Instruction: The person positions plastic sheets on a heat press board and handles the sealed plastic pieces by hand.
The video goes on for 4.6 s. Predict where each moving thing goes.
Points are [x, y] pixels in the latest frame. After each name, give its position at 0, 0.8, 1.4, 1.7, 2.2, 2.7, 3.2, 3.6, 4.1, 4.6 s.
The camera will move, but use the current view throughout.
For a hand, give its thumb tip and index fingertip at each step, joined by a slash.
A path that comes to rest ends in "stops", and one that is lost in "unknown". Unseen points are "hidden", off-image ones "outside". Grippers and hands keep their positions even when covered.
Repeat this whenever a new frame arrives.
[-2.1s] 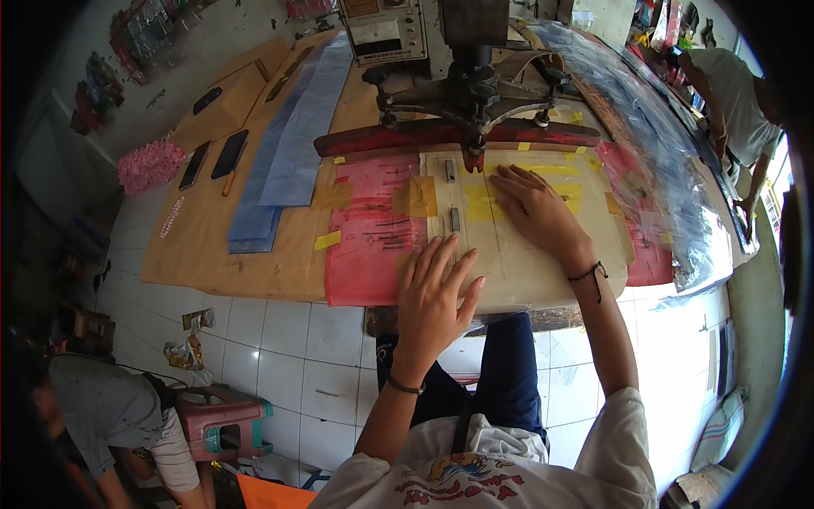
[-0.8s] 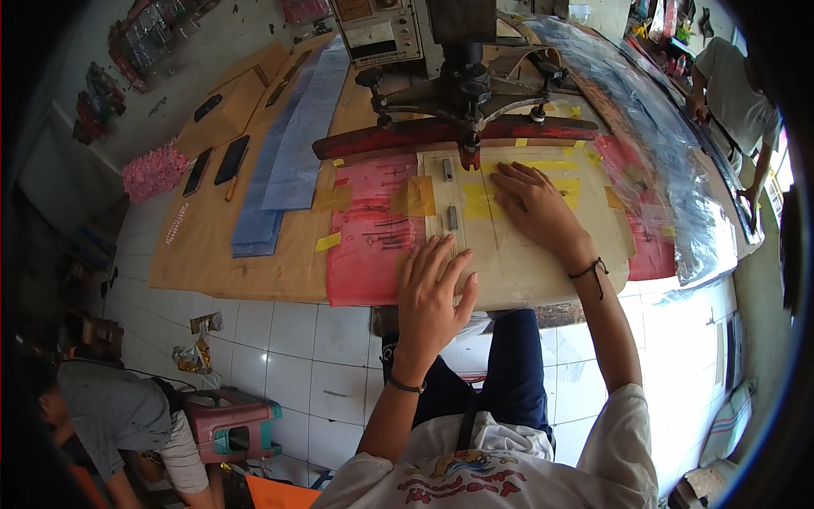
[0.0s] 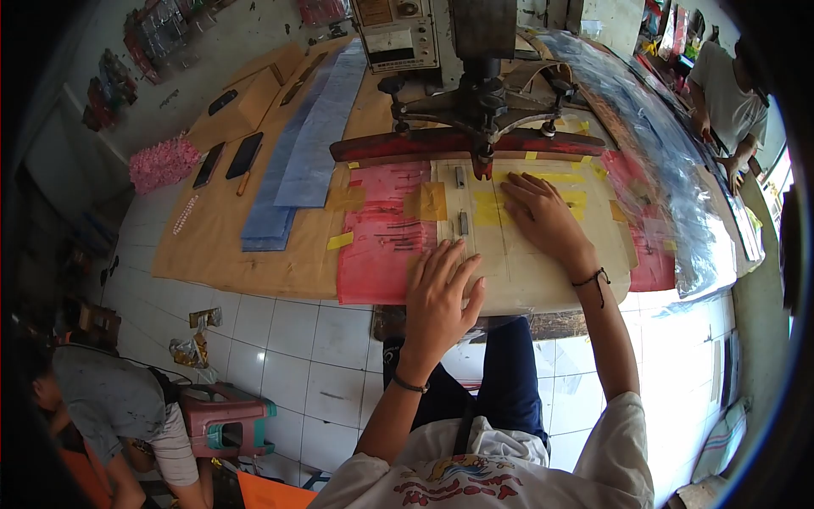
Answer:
left hand: [480, 279]/[476, 257] [479, 280]/[476, 257] [479, 281]/[476, 258] [479, 281]/[477, 258] [481, 282]/[476, 258] [480, 281]/[476, 259] [480, 281]/[476, 259] [479, 282]/[476, 259] [474, 299]/[459, 268] [470, 310]/[471, 282]

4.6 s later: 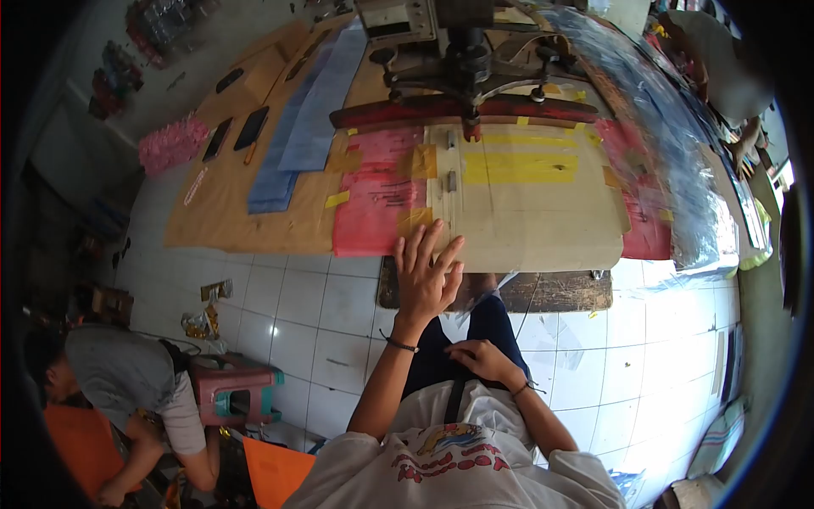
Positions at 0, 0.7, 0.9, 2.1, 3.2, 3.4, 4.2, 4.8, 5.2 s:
clear plastic strip: [480, 242] [480, 242] [480, 242] [480, 242] [480, 242] [480, 242] [480, 242] [480, 242] [503, 240]
left hand: [459, 265]/[459, 237] [459, 264]/[458, 236] [459, 265]/[457, 236] [458, 266]/[457, 235] [460, 264]/[453, 239] [463, 264]/[454, 237] [468, 262]/[460, 236] [508, 215]/[495, 173] [512, 204]/[490, 160]
right hand: [459, 355]/[452, 353] [448, 338]/[445, 335] [447, 339]/[446, 336] [450, 342]/[448, 339] [508, 203]/[502, 175] [504, 202]/[500, 173] [517, 189]/[519, 163] [518, 191]/[522, 180] [530, 180]/[529, 175]

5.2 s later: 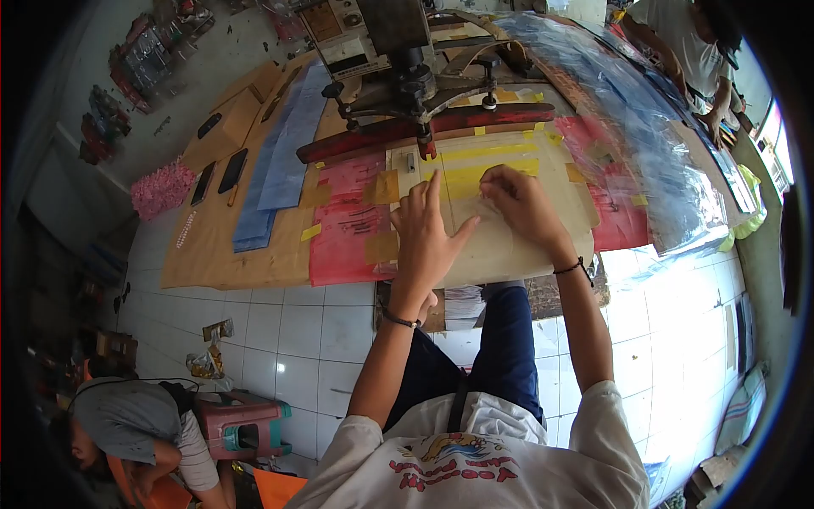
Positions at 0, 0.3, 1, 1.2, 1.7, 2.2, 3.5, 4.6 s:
clear plastic strip: [471, 252] [480, 255] [483, 268] [488, 271] [365, 304] [374, 362] [471, 244] [443, 253]
left hand: [471, 215]/[443, 177] [477, 205]/[481, 204] [482, 213]/[485, 214] [489, 212]/[493, 210] [208, 259]/[250, 248] [98, 456]/[111, 459] [462, 262]/[452, 229] [448, 255]/[439, 230]
right hand: [486, 190]/[485, 185] [499, 174]/[494, 171] [511, 211]/[509, 189] [505, 209]/[500, 196] [422, 360]/[413, 351] [483, 306]/[479, 299] [508, 216]/[490, 206] [446, 195]/[441, 170]

